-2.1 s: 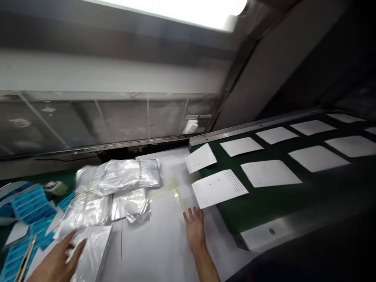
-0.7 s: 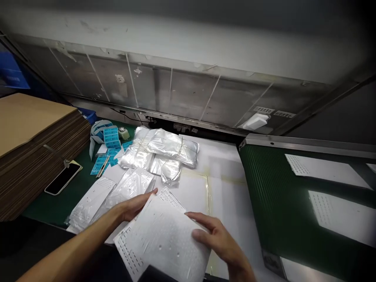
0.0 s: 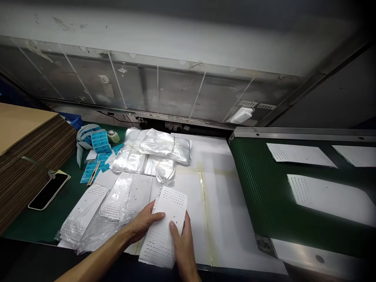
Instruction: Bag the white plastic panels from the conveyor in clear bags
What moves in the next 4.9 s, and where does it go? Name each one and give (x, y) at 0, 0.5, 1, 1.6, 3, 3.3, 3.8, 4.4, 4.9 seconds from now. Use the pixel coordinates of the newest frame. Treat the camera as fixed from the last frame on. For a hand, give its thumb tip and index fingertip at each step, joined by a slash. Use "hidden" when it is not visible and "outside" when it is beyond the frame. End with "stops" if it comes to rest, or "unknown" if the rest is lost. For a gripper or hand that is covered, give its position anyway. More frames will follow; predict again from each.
white plastic panel: (164, 227) (171, 235) (193, 225) (186, 210) (182, 196) (194, 230) (169, 230) (171, 231) (168, 234)
clear plastic bag: hidden hidden (164, 173) (149, 191) (168, 213) (164, 199) (169, 186) (172, 189) (174, 197)
left hand: (165, 213)/(169, 200) (167, 194)/(167, 192) (174, 182)/(171, 181) (164, 170)/(163, 168) (162, 202)/(165, 199) (166, 192)/(168, 189) (161, 189)/(163, 187) (158, 193)/(162, 189) (160, 211)/(167, 216)
right hand: (176, 221)/(184, 208) (183, 229)/(189, 218) (203, 231)/(207, 223) (197, 206)/(196, 194) (182, 200)/(179, 201) (207, 231)/(202, 226) (180, 234)/(176, 230) (178, 238)/(189, 215) (191, 223)/(187, 214)

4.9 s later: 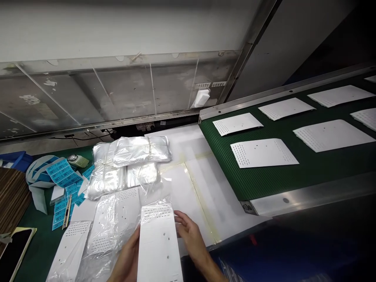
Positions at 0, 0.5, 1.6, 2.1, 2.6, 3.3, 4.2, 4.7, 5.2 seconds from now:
white plastic panel: (159, 244) (164, 243) (161, 239) (126, 219) hidden hidden (151, 212) stops
white plastic panel: (263, 153) (263, 153) (263, 153) (263, 153) (263, 153) (292, 168) (164, 219) (186, 207) (187, 205)
clear plastic bag: (157, 202) (160, 197) (163, 244) (127, 222) hidden hidden (151, 212) stops
left hand: (145, 225)/(156, 225) (153, 224)/(158, 218) unknown
right hand: (178, 222)/(175, 213) (176, 212)/(174, 210) (170, 226)/(165, 228) (135, 219)/(136, 210) (210, 169)/(210, 161) (318, 180)/(323, 169) (176, 223)/(180, 211) (194, 220)/(194, 203) (195, 219)/(194, 203)

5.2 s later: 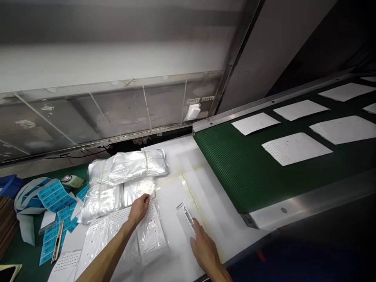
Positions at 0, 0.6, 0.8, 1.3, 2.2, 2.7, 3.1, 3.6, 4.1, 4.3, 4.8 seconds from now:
white plastic panel: (187, 222) (193, 232) (186, 225) (179, 223) (168, 219) (152, 202) (149, 197) (188, 222) (169, 240) (175, 241) (163, 244)
clear plastic bag: (141, 192) (143, 191) (143, 190) (142, 192) (143, 191) (134, 190) (98, 190) (133, 201) (142, 210) (149, 210) (153, 209)
left hand: (150, 198)/(150, 199) (150, 197)/(152, 197) (153, 194)/(153, 198) (139, 189)/(140, 190) (145, 186)/(146, 189) (136, 182)/(135, 181) (83, 185)/(81, 185) (129, 191)/(132, 187) (133, 198)/(141, 193) (138, 200)/(143, 194) (137, 209)/(145, 200)
right hand: (196, 238)/(194, 219) (195, 229)/(196, 214) (188, 219)/(189, 208) unknown

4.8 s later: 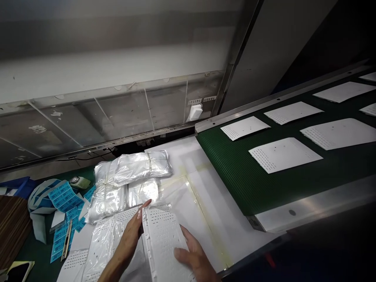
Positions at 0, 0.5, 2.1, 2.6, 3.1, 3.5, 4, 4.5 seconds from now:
white plastic panel: (166, 245) (162, 265) (159, 274) (152, 254) (148, 240) (140, 252) (149, 238) (127, 243)
clear plastic bag: (156, 210) (161, 216) (155, 221) (153, 237) (151, 253) (143, 262) (150, 248) (128, 248)
left hand: (140, 210)/(148, 201) (143, 241)/(147, 226) (140, 253)/(146, 239) unknown
right hand: (179, 250)/(173, 224) (185, 255)/(183, 240) (177, 246)/(180, 258) unknown

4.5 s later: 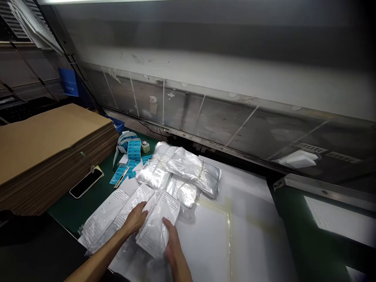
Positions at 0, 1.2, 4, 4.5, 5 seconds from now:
white plastic panel: (159, 224) (145, 211) hidden hidden hidden
clear plastic bag: (157, 229) (141, 217) hidden hidden hidden
left hand: (147, 211)/(147, 203) (152, 194)/(150, 190) unknown
right hand: (167, 218)/(163, 214) (155, 206)/(157, 202) unknown

